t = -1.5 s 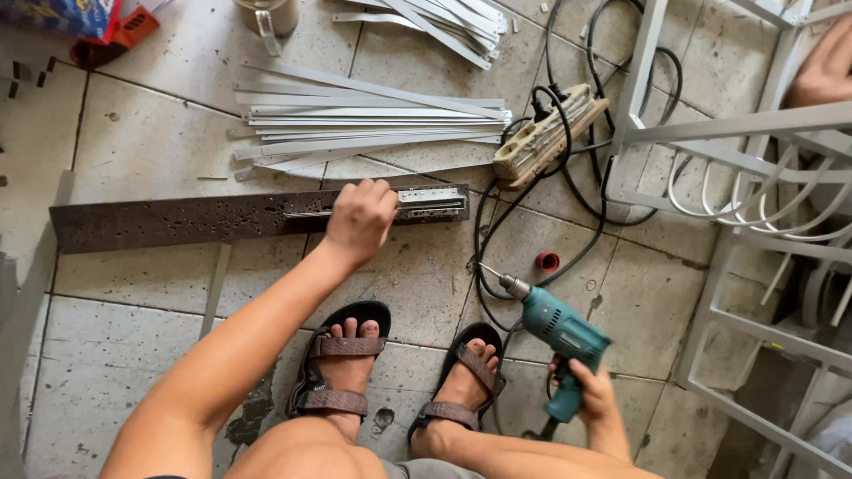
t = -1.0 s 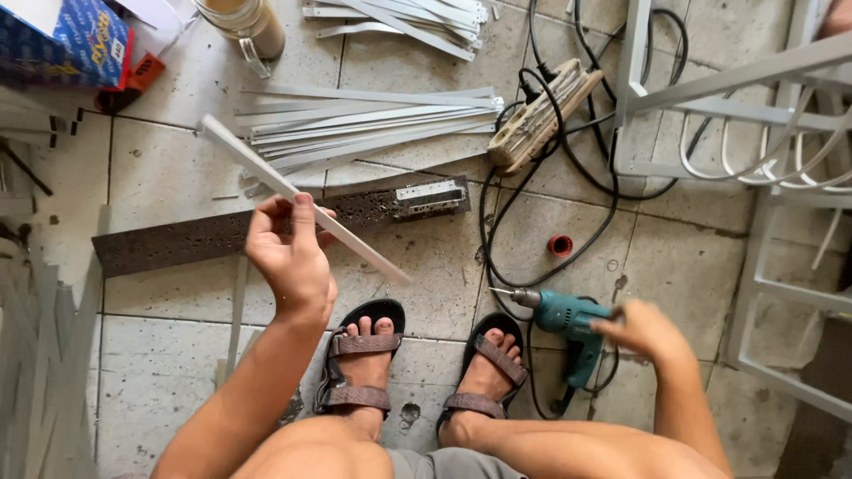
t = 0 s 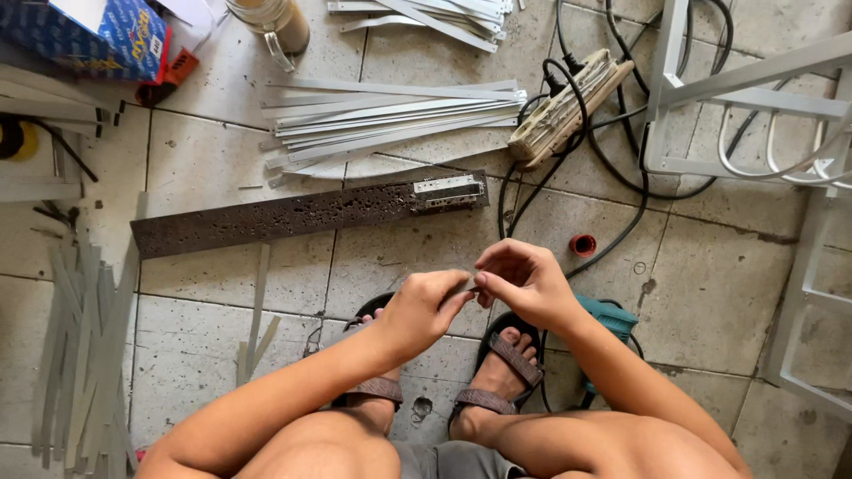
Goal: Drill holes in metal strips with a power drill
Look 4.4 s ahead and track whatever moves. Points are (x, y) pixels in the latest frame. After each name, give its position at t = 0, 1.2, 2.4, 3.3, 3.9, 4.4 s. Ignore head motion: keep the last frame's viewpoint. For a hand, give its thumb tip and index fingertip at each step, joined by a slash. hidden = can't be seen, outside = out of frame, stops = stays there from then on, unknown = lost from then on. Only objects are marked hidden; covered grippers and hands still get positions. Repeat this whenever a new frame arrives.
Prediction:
teal power drill: (606, 321) (606, 321) (606, 321) (590, 317) (577, 239) (534, 220)
thin silver metal strip: (399, 313) (359, 308) (391, 209) stops
left hand: (474, 293)/(478, 282) (442, 289)/(431, 297) (396, 212)/(391, 210) (402, 205)/(393, 210) stops
right hand: (479, 278)/(474, 271) (450, 286)/(444, 276) (605, 296)/(606, 282) (611, 339)/(603, 339) (621, 303)/(654, 254) (595, 284)/(610, 227)

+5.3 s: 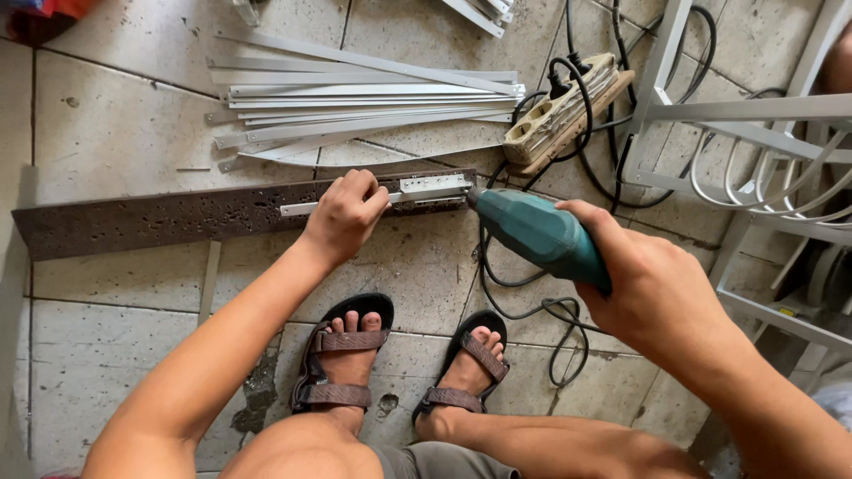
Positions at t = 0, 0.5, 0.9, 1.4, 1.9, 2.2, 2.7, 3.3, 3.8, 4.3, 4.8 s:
teal power drill: (539, 236) (546, 233) (543, 234) (538, 236) (534, 238) (533, 238) (535, 239) (536, 241) (532, 241) (531, 238) (518, 249)
left hand: (383, 192)/(370, 205) (390, 206)/(390, 196) (392, 197)/(387, 199) (393, 195)/(389, 200) (391, 195)/(386, 202) stops
right hand: (582, 284)/(564, 210) (592, 287)/(578, 207) (592, 290)/(574, 210) (594, 294)/(566, 216) (595, 296)/(564, 217) (592, 298)/(565, 219) (592, 298)/(566, 217) (594, 298)/(565, 222) (590, 298)/(558, 223) (575, 288)/(550, 212) (567, 292)/(535, 224)

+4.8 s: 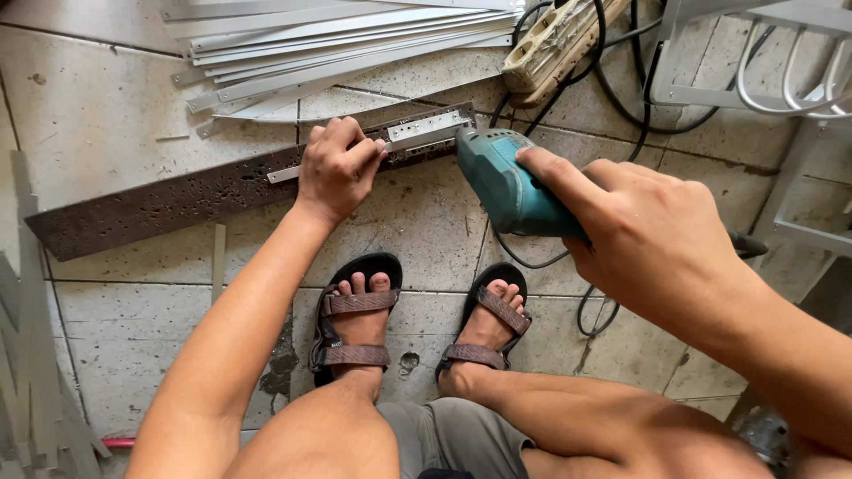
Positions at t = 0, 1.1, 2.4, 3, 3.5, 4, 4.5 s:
teal power drill: (514, 184) (568, 277) (577, 280) stops
thin silver metal strip: (367, 154) (366, 158) (398, 235) outside hidden hidden hidden
small bunch of thin silver metal strips: (218, 269) (218, 269) (218, 269) (218, 269) (218, 269) (218, 269) (225, 341)
left hand: (385, 147)/(372, 154) (374, 152)/(374, 152) (401, 236)/(419, 230) outside outside (208, 312)/(132, 315) (228, 350)/(220, 342)
right hand: (574, 228)/(530, 150) (572, 303)/(558, 301) (513, 253)/(526, 208) (473, 317)/(469, 316) (475, 314)/(471, 313) (466, 315)/(461, 313) (473, 310)/(465, 310)

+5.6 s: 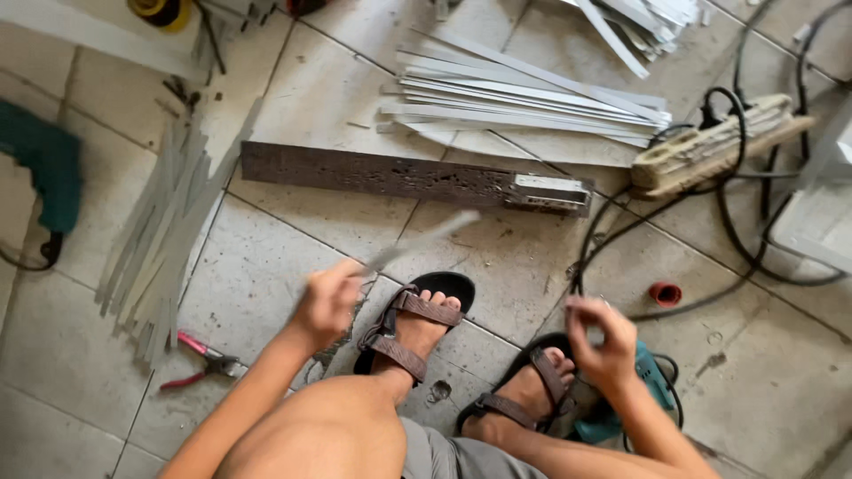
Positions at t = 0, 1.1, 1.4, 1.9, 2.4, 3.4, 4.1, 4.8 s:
teal power drill: (642, 389) (642, 389) (642, 389) (642, 389) (642, 389) (642, 389) (628, 373) (632, 372)
small bunch of thin silver metal strips: (373, 265) (460, 320) (474, 295) (481, 299) (439, 257) (488, 185) (486, 181) (491, 178)
left hand: (354, 283)/(365, 287) (532, 284)/(524, 296) (522, 289)/(511, 312) (502, 310)/(501, 301) (484, 271)/(505, 256) (499, 186)/(501, 188) (502, 180)/(498, 184) (506, 182)/(508, 182)
right hand: (571, 316)/(567, 305) (530, 288)/(531, 276) (558, 285)/(563, 286) (514, 300)/(519, 294) (535, 268)/(539, 258) (643, 314)/(641, 305) (652, 391)/(668, 391) (648, 392)/(655, 402)

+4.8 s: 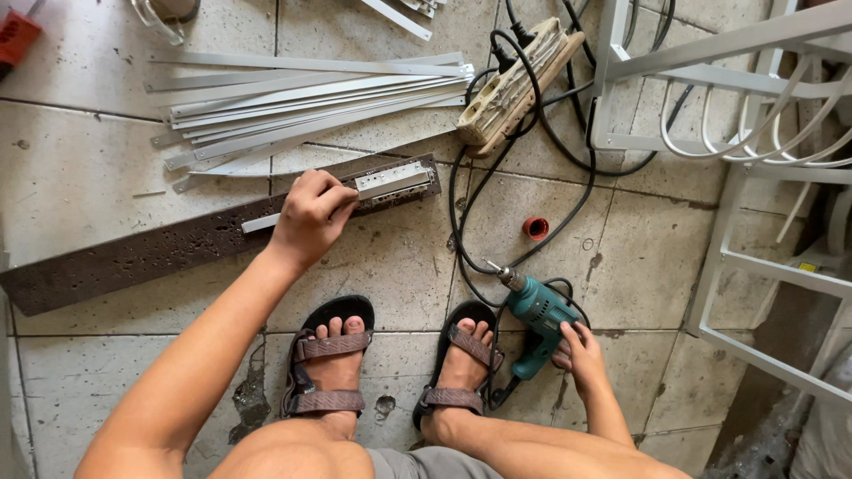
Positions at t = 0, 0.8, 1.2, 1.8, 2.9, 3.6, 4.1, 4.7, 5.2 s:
small bunch of thin silver metal strips: (337, 201) (335, 203) (328, 234) (384, 302) (348, 330) (348, 261) (338, 259) (332, 204) (336, 202)
left hand: (355, 198)/(356, 197) (354, 199)/(351, 191) (338, 226)/(345, 232) (393, 299)/(394, 296) (404, 299)/(404, 322) (368, 262)/(367, 251) (362, 258)/(354, 262) (354, 200)/(348, 207) (356, 192)/(349, 205)
right hand: (561, 321)/(572, 323) (565, 328)/(573, 324) (594, 309)/(620, 294) (444, 260)/(447, 249) (408, 306)/(407, 303) (440, 234)/(441, 224) (433, 239)/(434, 228) (491, 269)/(481, 252) (567, 340)/(572, 326)

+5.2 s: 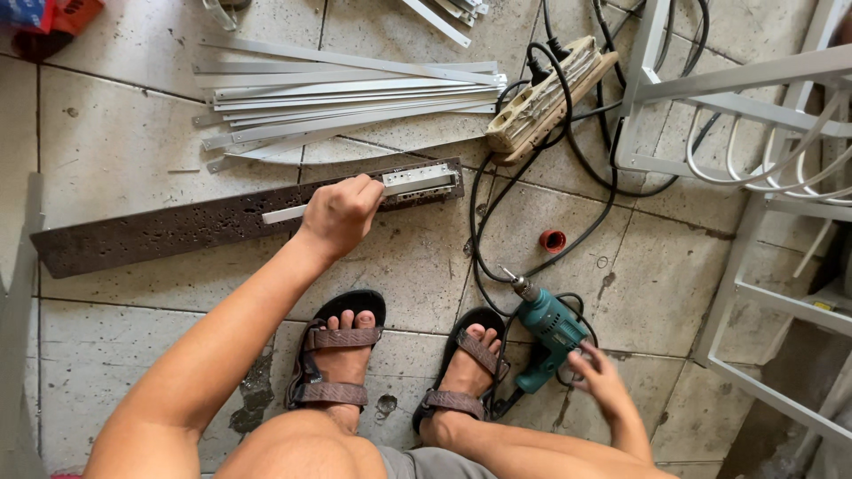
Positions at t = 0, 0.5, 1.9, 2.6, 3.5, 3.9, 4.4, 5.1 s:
teal power drill: (552, 323) (559, 313) (529, 229) (489, 209) (487, 212) (489, 213) (495, 212) (501, 209)
left hand: (378, 190)/(370, 202) (353, 193)/(369, 201) (357, 197)/(372, 201) (350, 198)/(370, 204) (351, 196)/(368, 204) (347, 198)/(367, 204) (353, 199)/(362, 208) (356, 196)/(362, 208)
right hand: (573, 356)/(579, 342) (568, 341)/(558, 333) (584, 277)/(587, 207) (571, 264)/(526, 184) (564, 262)/(519, 192) (575, 262)/(519, 195) (572, 268)/(516, 193) (564, 251)/(503, 194)

